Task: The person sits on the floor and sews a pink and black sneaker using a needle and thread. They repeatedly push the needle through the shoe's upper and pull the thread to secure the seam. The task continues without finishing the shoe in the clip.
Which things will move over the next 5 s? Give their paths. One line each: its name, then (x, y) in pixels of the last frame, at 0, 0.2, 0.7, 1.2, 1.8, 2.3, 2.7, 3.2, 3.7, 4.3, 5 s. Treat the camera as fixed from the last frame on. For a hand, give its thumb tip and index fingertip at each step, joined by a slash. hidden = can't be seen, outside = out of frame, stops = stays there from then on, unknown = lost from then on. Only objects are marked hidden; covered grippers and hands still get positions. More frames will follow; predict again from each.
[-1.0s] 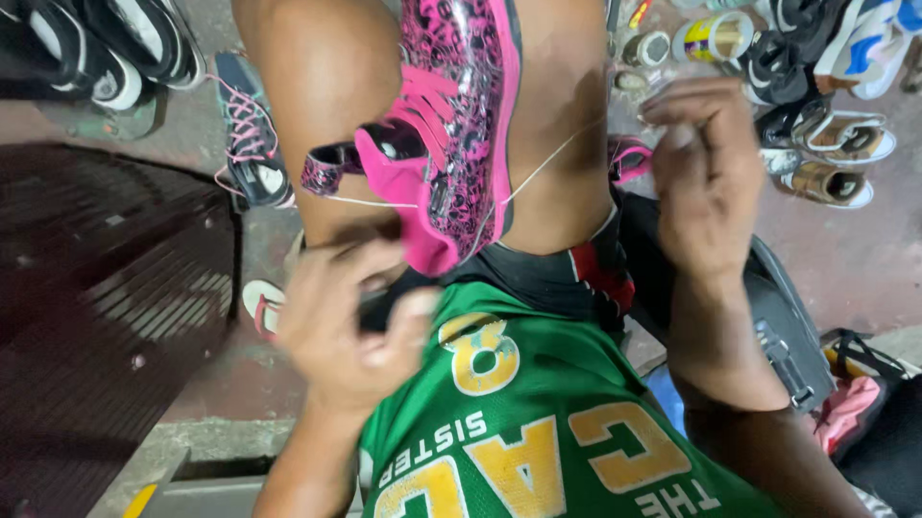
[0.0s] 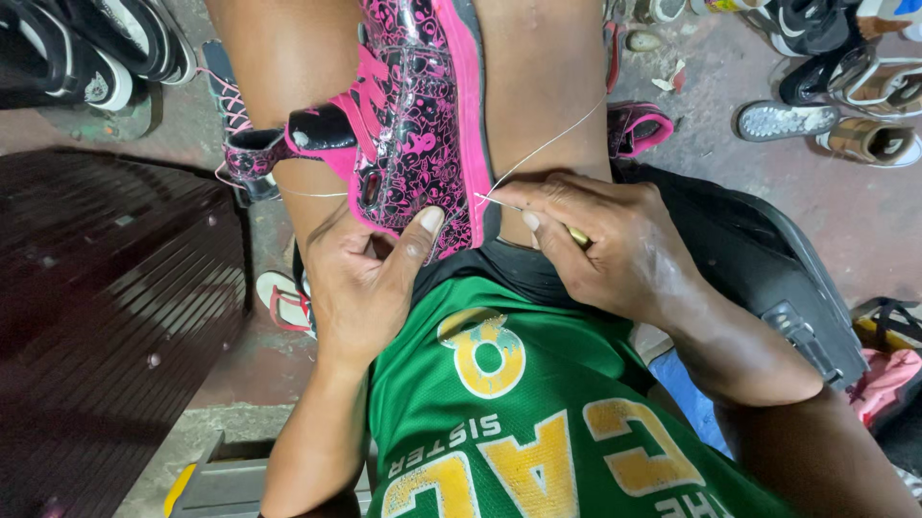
pink and black patterned sneaker: (424, 122) (426, 128) (412, 123) (405, 129) (462, 118) (419, 152) (401, 167) (393, 172) (426, 136) (416, 140) (446, 118)
stitching awl needle with brass handle: (545, 220) (513, 211) (492, 206) (523, 190) (558, 172) (532, 177) (525, 167) (483, 188) (500, 194) (526, 183) (559, 169)
white sewing thread: (536, 151) (536, 151) (536, 151) (536, 151) (394, 256) (303, 189) (285, 196) (271, 193) (317, 192) (309, 203) (395, 229)
left hand: (434, 216)/(420, 221) (438, 218)/(426, 197) (447, 239)/(423, 204) (439, 230)/(414, 206) (356, 272)/(337, 273) (383, 210)/(391, 196) (411, 221)/(407, 207) (400, 227)/(394, 210) (414, 229)/(416, 225) (417, 248)/(395, 231) (381, 259)/(352, 229)
right hand: (534, 214)/(502, 187) (537, 211)/(506, 189) (517, 195)/(500, 193) (465, 193)/(464, 183) (541, 190)/(537, 179) (519, 196)/(505, 179) (524, 174)/(501, 164) (452, 215)/(440, 199) (522, 207)/(518, 184) (488, 210)/(512, 203) (528, 184)/(530, 173)

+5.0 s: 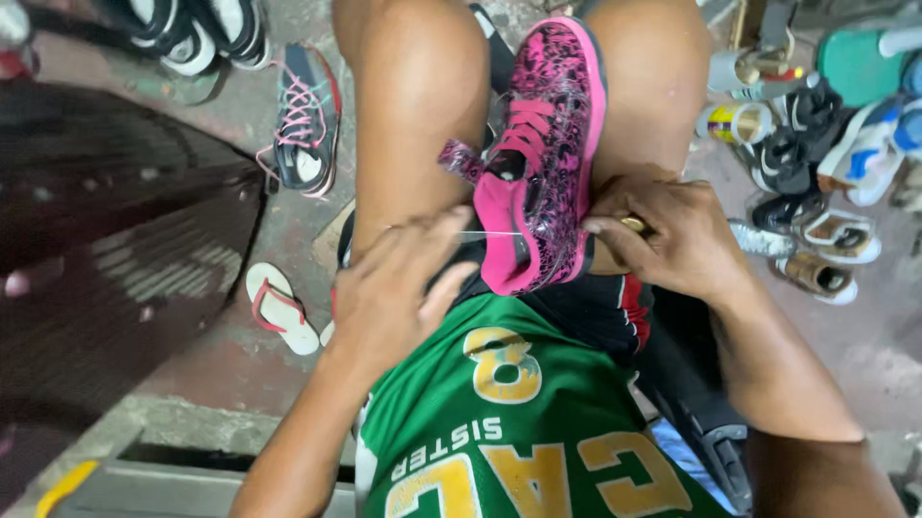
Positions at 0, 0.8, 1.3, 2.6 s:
pink and black patterned sneaker: (545, 155) (518, 170) (518, 184) (529, 160)
stitching awl needle with brass handle: (622, 222) hidden hidden (614, 243)
white sewing thread: (490, 233) (398, 217) (397, 222) (619, 207)
left hand: (455, 261)/(441, 227) (481, 253)/(488, 222) (480, 262)/(477, 250) (566, 260)/(568, 238)
right hand: (592, 228)/(595, 220) (558, 255)/(573, 236) (552, 259)/(566, 238) (593, 252)/(654, 246)

